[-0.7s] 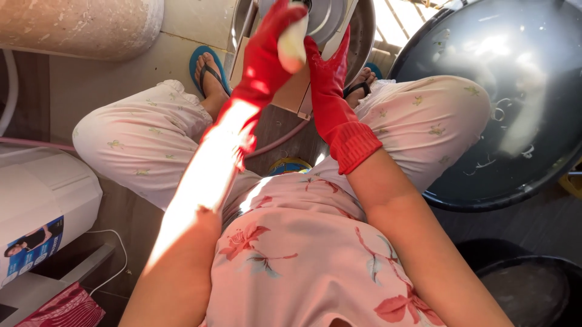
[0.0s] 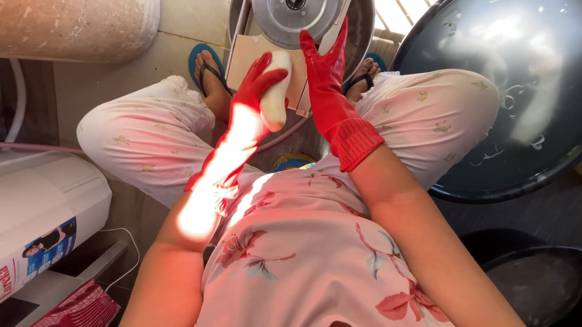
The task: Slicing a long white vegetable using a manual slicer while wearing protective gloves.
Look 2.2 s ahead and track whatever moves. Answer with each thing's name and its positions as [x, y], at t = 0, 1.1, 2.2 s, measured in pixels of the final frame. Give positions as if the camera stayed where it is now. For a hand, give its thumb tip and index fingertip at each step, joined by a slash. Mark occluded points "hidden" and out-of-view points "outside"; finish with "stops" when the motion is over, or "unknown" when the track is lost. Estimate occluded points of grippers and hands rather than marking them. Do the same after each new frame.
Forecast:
long white vegetable: [276, 90] [285, 54] [285, 25]
left hand: [289, 102]/[287, 70] [300, 68]/[291, 34] [298, 43]/[292, 6]

